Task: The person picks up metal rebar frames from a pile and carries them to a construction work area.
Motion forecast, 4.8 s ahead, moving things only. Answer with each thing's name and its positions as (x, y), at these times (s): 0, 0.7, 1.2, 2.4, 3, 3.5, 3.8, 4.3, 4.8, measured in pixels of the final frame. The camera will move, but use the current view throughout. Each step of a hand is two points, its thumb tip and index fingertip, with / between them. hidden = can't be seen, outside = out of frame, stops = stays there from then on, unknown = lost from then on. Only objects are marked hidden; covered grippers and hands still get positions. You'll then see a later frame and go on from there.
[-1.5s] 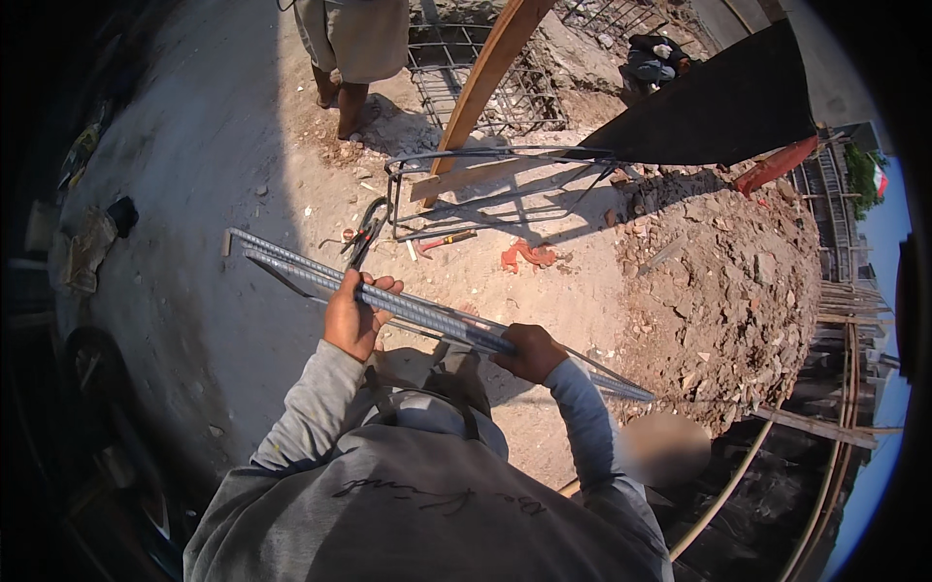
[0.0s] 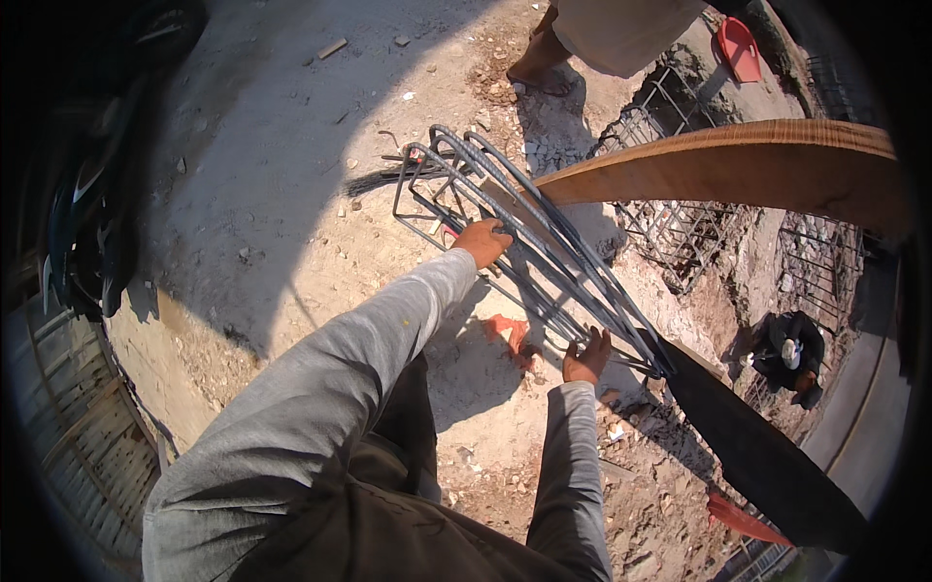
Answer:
bundle of rebar frames: (536, 255) (151, 317) stops
left hand: (510, 238)/(497, 225) (254, 413)/(254, 407) (230, 434)/(236, 432) (169, 445)/(172, 442) (146, 423)/(149, 420) (131, 416)/(133, 412) (106, 412)/(109, 411) (82, 371)/(85, 369) (68, 327)/(70, 324)
right hand: (575, 344)/(596, 328) (401, 359)/(407, 343) (279, 272)/(278, 263) (122, 324)/(124, 318) (80, 313)/(79, 309) (45, 276)/(43, 267) stops

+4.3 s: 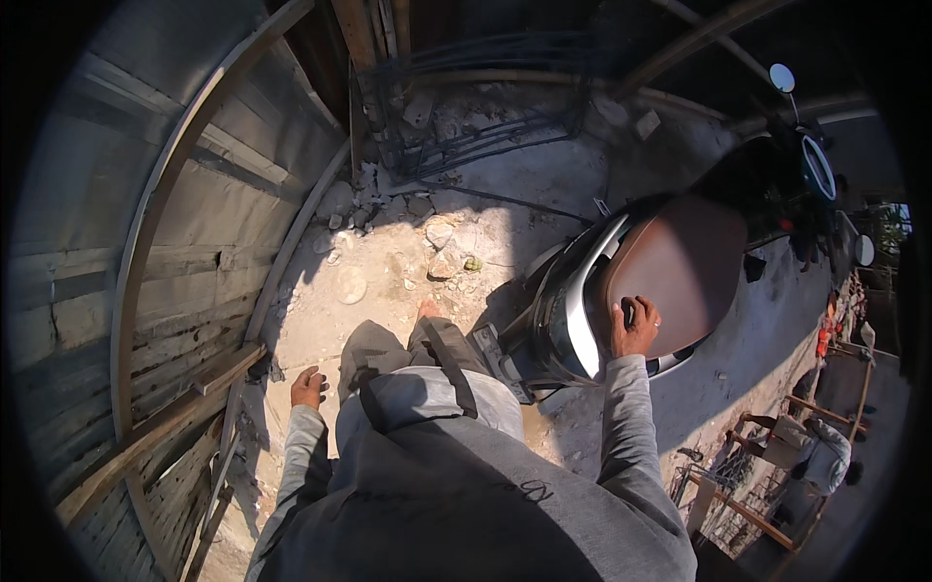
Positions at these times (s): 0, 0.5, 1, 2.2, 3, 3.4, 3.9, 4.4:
rectangular rebar frame: (510, 167) (510, 167) (510, 167) (499, 162) (495, 101) (503, 121) (500, 137) (437, 265)
left hand: (318, 375)/(316, 368) (328, 243)/(329, 239) (416, 159)/(411, 156) (444, 172)/(437, 181) (482, 90)/(470, 100) (544, 79)/(528, 93) (595, 60)/(594, 72) (538, 102)/(541, 131)
right hand: (618, 306)/(629, 299) (628, 298)/(641, 297) (633, 317)/(651, 332) (631, 325)/(646, 335) (617, 294)/(635, 297) (462, 203)/(487, 192) (475, 217)/(488, 219) (420, 306)/(433, 310)

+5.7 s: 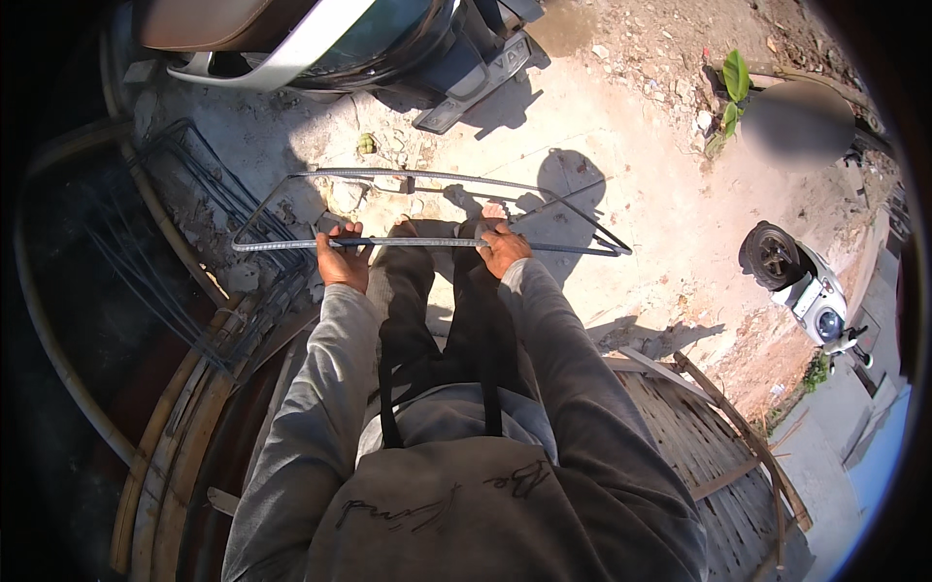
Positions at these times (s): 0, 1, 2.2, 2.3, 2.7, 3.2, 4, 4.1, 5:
rectangular rebar frame: (422, 211) (452, 201) (458, 202) (464, 201) (456, 202) (433, 203) (449, 210) (458, 210) (416, 192)
left hand: (313, 238)/(331, 231) (360, 229)/(382, 226) (367, 229)/(386, 225) (367, 226)/(387, 222) (393, 222)/(406, 221) (402, 223)/(416, 225) (352, 259)/(364, 258) (373, 262)/(393, 262) (400, 255)/(410, 253)
right hand: (480, 252)/(483, 241) (514, 259)/(529, 260) (536, 266)/(540, 250) (545, 263)/(551, 239) (585, 269)/(598, 237) (592, 266)/(594, 248) (570, 276)/(572, 266) (558, 280)/(560, 271) (572, 246)/(571, 216)

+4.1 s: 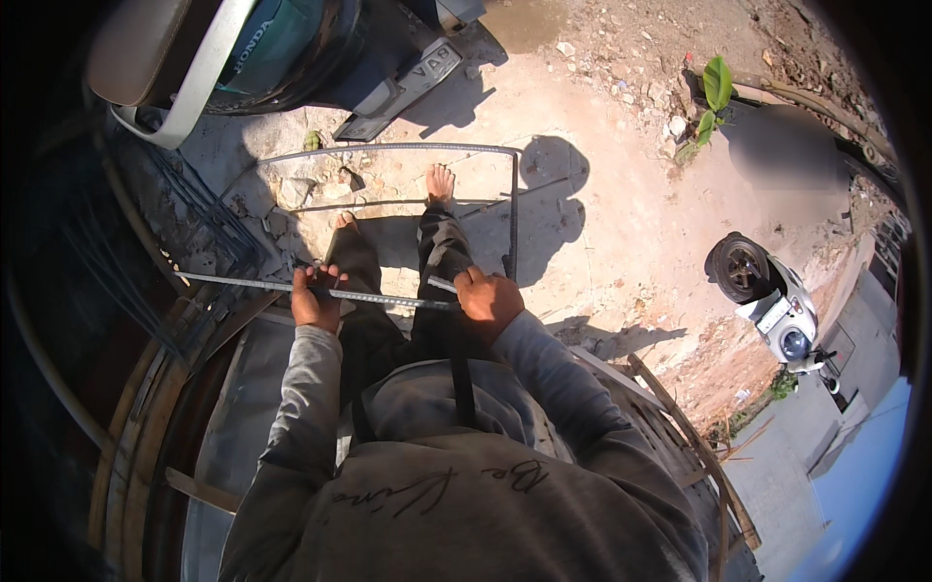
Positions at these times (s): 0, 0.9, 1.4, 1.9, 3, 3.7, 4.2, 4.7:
rectangular rebar frame: (371, 223) (330, 206) (317, 197) (288, 206) (285, 217) (279, 226) (297, 267) (445, 302)
rectangular rebar frame: hidden hidden hidden hidden (149, 225) (121, 205) (112, 255) (176, 277)
left hand: (296, 269)/(314, 270) (319, 264)/(330, 262) (297, 330)/(303, 326) (281, 330)/(285, 326) (174, 289)/(173, 288) (167, 268)/(173, 273) (140, 314)/(147, 321) (186, 360)/(196, 366)
right hand: (464, 296)/(468, 286) (478, 264)/(481, 233) (486, 229)/(497, 214) (488, 248)/(497, 229) (406, 366)/(417, 360) (408, 388)/(423, 384) (455, 416)/(458, 404) (588, 436)/(595, 423)

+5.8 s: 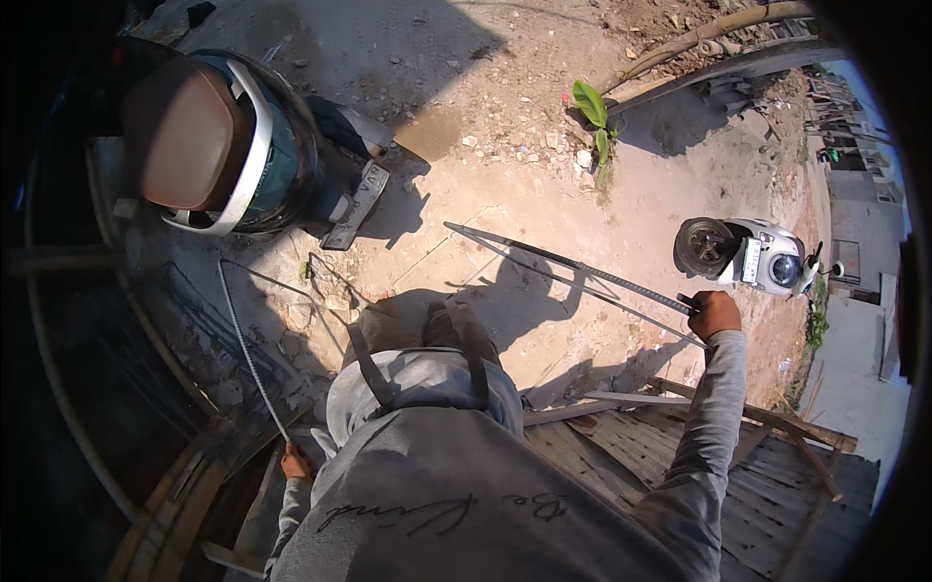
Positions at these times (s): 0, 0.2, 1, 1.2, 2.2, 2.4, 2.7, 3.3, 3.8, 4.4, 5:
rectangular rebar frame: (580, 284) (595, 274) (633, 198) (640, 161) (636, 64) (643, 63) (643, 65) (629, 48) (625, 32) (607, 13) outside
rectangular rebar frame: (284, 349) (294, 349) (357, 360) (385, 347) (498, 278) (517, 210) (531, 134) outside outside outside outside
left hand: (284, 437)/(297, 452) (293, 433)/(306, 447) (360, 436)/(376, 445) (393, 423)/(410, 430) (559, 359)/(565, 375) (567, 302)/(575, 317) (561, 214)/(573, 224) (528, 18)/(524, 26) outside outside outside
right hand: (699, 314)/(696, 306) (709, 294)/(705, 289) (707, 215)/(712, 201) (718, 167)/(719, 152) (685, 61)/(687, 51) (688, 62)/(690, 53) (693, 71)/(695, 63) (688, 65)/(693, 61) (681, 48)/(684, 43) (665, 28)/(671, 26) outside

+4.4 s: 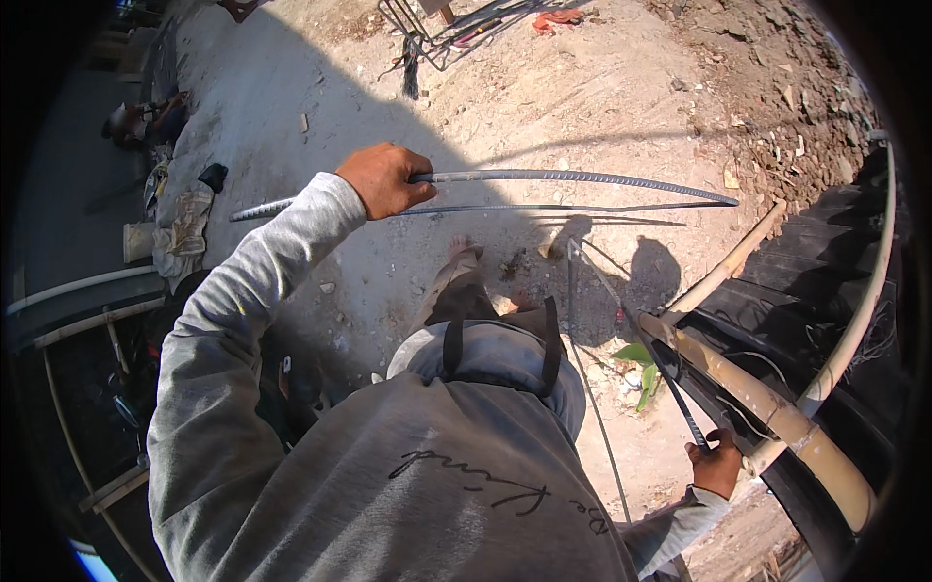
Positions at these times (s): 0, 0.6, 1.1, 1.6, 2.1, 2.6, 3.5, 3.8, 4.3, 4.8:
rectangular rebar frame: (626, 386) (593, 317) (575, 308) (586, 292) (635, 274) (693, 191) (615, 224) (632, 213) (647, 183) (646, 174)
rectangular rebar frame: (481, 194) (494, 78) (498, 93) (517, 98) (520, 85) (535, 87) (568, 125) (569, 116) (547, 115) (563, 118)
left hand: (429, 191)/(421, 184) (472, 83)/(474, 79) (456, 64)/(456, 63) (487, 100)/(491, 101) (503, 118)/(507, 121) (513, 105)/(516, 109) (536, 161)/(535, 156) (533, 147)/(530, 141) (499, 162)/(502, 157) (636, 190)/(633, 197)
right hand: (692, 450)/(711, 441) (617, 432)/(643, 419) (565, 445)/(593, 437) (576, 399)/(599, 424) (693, 335)/(707, 362) (731, 276)/(731, 288) (553, 272)/(555, 281) (577, 267)/(580, 273) (557, 248)/(560, 257) (552, 239)/(557, 252)

